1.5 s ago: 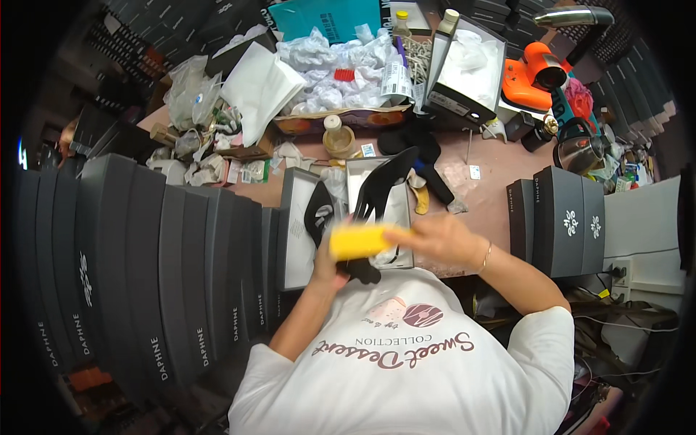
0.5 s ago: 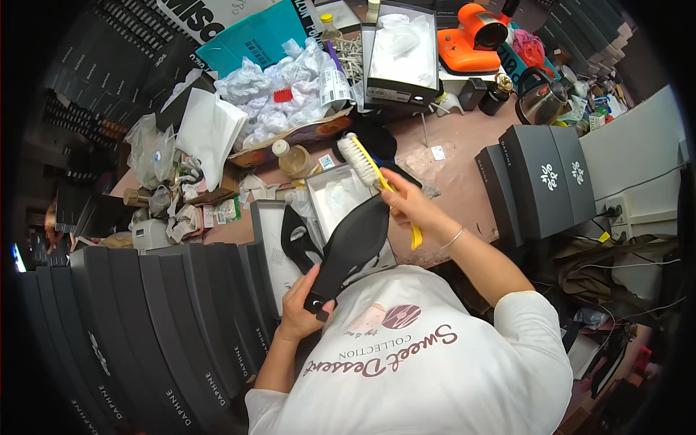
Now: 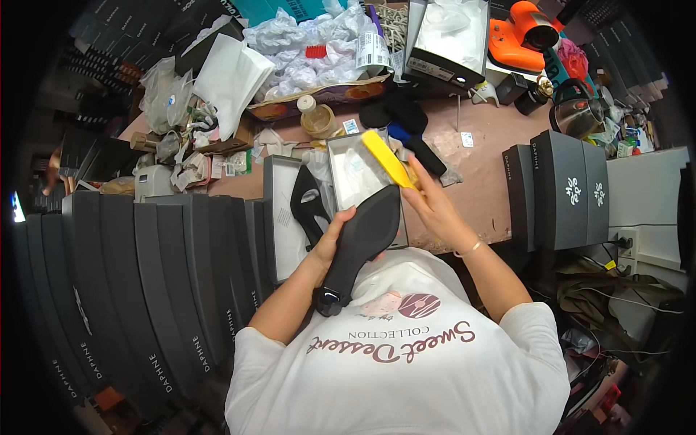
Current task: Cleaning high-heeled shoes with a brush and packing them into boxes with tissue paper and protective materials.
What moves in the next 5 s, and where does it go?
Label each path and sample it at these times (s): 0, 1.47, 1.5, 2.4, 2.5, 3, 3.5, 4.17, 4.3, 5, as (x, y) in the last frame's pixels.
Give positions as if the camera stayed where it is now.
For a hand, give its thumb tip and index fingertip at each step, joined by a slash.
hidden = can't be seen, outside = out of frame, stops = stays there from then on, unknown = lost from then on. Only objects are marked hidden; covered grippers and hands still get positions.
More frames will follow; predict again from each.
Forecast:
yellow cleaning brush: (398, 172) (392, 171) (365, 199) (461, 147) (474, 153) (399, 188) (401, 193) (413, 225) (412, 222) (422, 188)
black high-heeled shoe: (359, 241) (328, 233) (322, 242) (320, 236) (323, 233) (344, 216) (318, 202) (375, 207) (375, 204) (377, 237)
left hand: (349, 202)/(386, 212) (304, 207)/(344, 205) (306, 205)/(345, 204) (301, 216)/(339, 203) (302, 215)/(346, 204) (336, 178)/(355, 180) (360, 203)/(363, 184) (384, 227)/(381, 194) (381, 225)/(378, 195) (317, 219)/(288, 206)
right hand: (406, 196)/(409, 162) (406, 209)/(390, 184) (398, 218)/(380, 194) (465, 166)/(464, 144) (480, 170)/(482, 151) (399, 205)/(403, 173) (387, 229)/(405, 170) (395, 233)/(391, 195) (396, 232)/(395, 188) (421, 201)/(424, 175)

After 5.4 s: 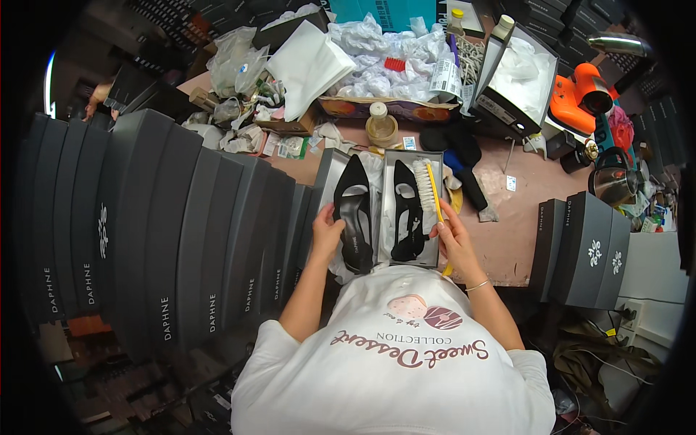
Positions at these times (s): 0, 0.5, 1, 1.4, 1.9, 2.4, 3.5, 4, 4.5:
yellow cleaning brush: (435, 207) (462, 194) (509, 173) (459, 187) (504, 148) (491, 151) (390, 172) (449, 214) (396, 214)
black high-heeled shoe: (353, 214) (399, 231) (406, 231) (390, 233) (391, 221) (387, 228) (378, 217) (352, 215) (360, 227)
left hand: (343, 220)/(334, 202) (403, 216)/(412, 218) (404, 225)/(394, 205) (381, 246)/(393, 234) (392, 232)/(372, 187) (377, 237)/(385, 239) (373, 213)/(393, 213) (345, 192)/(368, 195) (339, 171)/(358, 170)
right hand: (439, 224)/(439, 201) (461, 219)/(464, 189) (510, 198)/(503, 171) (462, 213)/(464, 180) (501, 173)/(496, 149) (492, 174)/(493, 150) (406, 220)/(396, 180) (458, 240)/(453, 211) (394, 244)/(390, 220)

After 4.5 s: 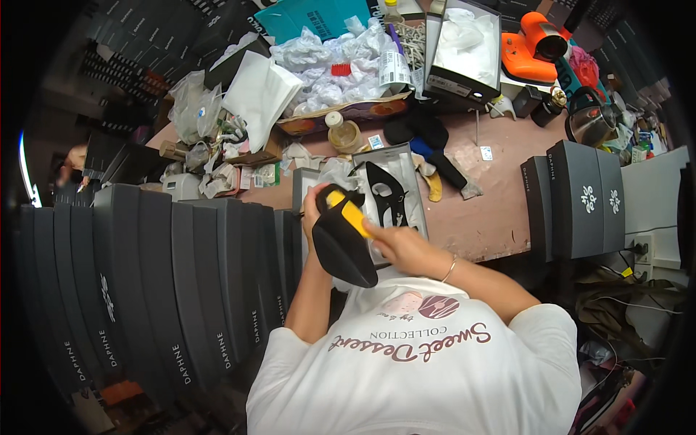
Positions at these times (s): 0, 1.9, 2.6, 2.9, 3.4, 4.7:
yellow cleaning brush: (359, 221) (420, 186) (435, 186) (508, 180) (513, 190) (513, 190)
black high-heeled shoe: (340, 239) (381, 230) (383, 226) (374, 209) (369, 167) (346, 191)
left hand: (308, 191)/(327, 185) (349, 241)/(374, 237) (360, 262)/(360, 231) (363, 262)/(350, 229) (392, 237)/(361, 186) (357, 213)/(366, 198)
right hand: (377, 247)/(367, 224) (454, 182)/(443, 162) (464, 196)/(454, 174) (508, 193)/(512, 182) (389, 251)/(387, 207) (432, 238)/(406, 251)

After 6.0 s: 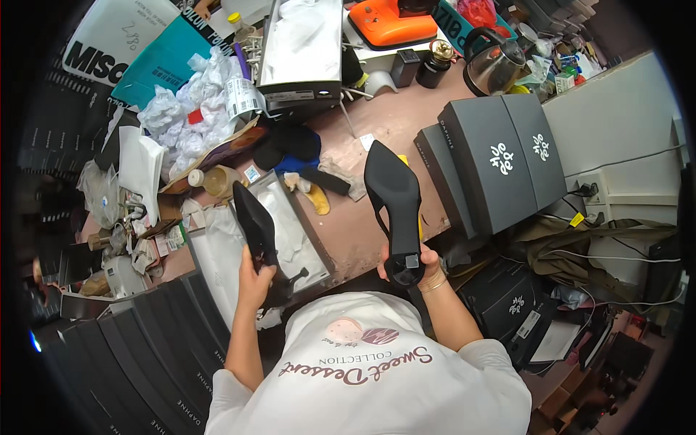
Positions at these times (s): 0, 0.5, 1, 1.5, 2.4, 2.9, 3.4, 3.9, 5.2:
black high-heeled shoe: (261, 237) (362, 180) (334, 218) stops
black high-heeled shoe: (398, 212) (438, 203) (324, 227) (303, 265) (303, 256) (273, 250) (384, 217) (391, 229) (332, 288)
white protective shoe bag: (288, 239) (288, 239) (288, 239) (288, 239) (288, 239) (288, 239) (288, 239) (262, 229) (289, 280)
black wiping cloth: (331, 183) (331, 183) (331, 183) (317, 180) (305, 255) (327, 173) stops
left hand: (271, 267)/(262, 241) (368, 195)/(349, 171) (359, 250)/(355, 228) (333, 296)/(326, 290) (325, 295)/(321, 281) (306, 253)/(308, 237) (307, 231)/(299, 216) (233, 242)/(238, 243) (287, 293)/(284, 289)
right hand: (427, 257)/(390, 245) (469, 266)/(435, 249) (385, 240)/(378, 230) (325, 186)/(323, 173) (317, 256)/(292, 255) (344, 245)/(325, 241) (425, 282)/(374, 243) (412, 319)/(366, 266) (364, 326)/(353, 305)

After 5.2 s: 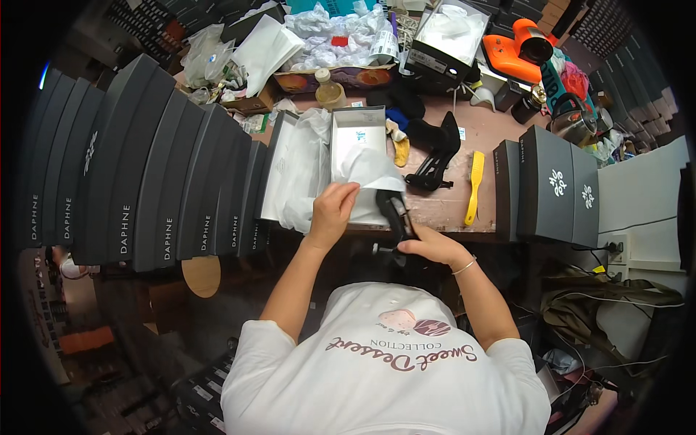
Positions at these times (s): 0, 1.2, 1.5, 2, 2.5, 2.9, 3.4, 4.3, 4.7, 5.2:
black high-heeled shoe: (391, 209) (429, 197) (438, 192) (459, 176) (458, 172) hidden hidden hidden (457, 157) (457, 157)
white protective shoe bag: (368, 174) (413, 176) (438, 169) (467, 143) (469, 142) (476, 147) (459, 145) stops
white protective shoe bag: (367, 209) (367, 209) (367, 209) (367, 209) (367, 209) (367, 209) (389, 179) (336, 219) (295, 260) (326, 267)
left hand: (353, 190)/(353, 185) (420, 252)/(427, 245) (424, 257)/(431, 249) (474, 213)/(482, 194) (482, 246)/(494, 225) (447, 208)/(447, 213) (378, 172)/(379, 172) (311, 229)/(305, 218) (267, 262)/(265, 256) (312, 259)/(313, 247)
right hand: (404, 254)/(396, 241) (450, 224)/(441, 210) (422, 221)/(442, 203) (449, 227)/(445, 211) (462, 192)/(458, 178) (490, 178)/(492, 165) (418, 186)/(422, 154) (375, 189)/(374, 174) (334, 257)/(331, 254) (418, 188)/(433, 173)

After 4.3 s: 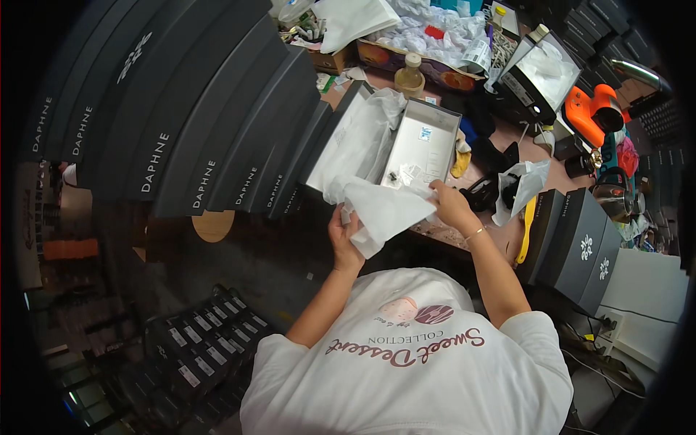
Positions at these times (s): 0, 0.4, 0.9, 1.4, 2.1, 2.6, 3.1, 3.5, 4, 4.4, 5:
black high-heeled shoe: (486, 187) (486, 187) (485, 187) (489, 205) (464, 201) (462, 219) (444, 233) (440, 234) (466, 251) (457, 247) (441, 201)
white protective shoe bag: (383, 211) (327, 240) (361, 258) (412, 166) (437, 160) (431, 179) (438, 188) (437, 193) (467, 203) (460, 203) (453, 219)
left hand: (357, 214)/(352, 200) (295, 233)/(294, 225) (348, 244)/(354, 233) (379, 140)/(388, 125) (429, 158)/(433, 143) (457, 222)/(458, 192) (433, 196)/(438, 189) (439, 204)/(441, 197) (461, 251)/(478, 241) (459, 266)/(494, 215) (461, 207)/(468, 184)
right hand: (426, 191)/(429, 176) (370, 249)/(367, 244) (462, 202)/(480, 193) (545, 226)/(536, 210) (522, 223)/(508, 213) (515, 239)/(502, 226) (504, 253)/(495, 243) (505, 254)/(496, 245) (489, 247)/(489, 232) (491, 238)/(489, 226) (509, 125)/(480, 139)

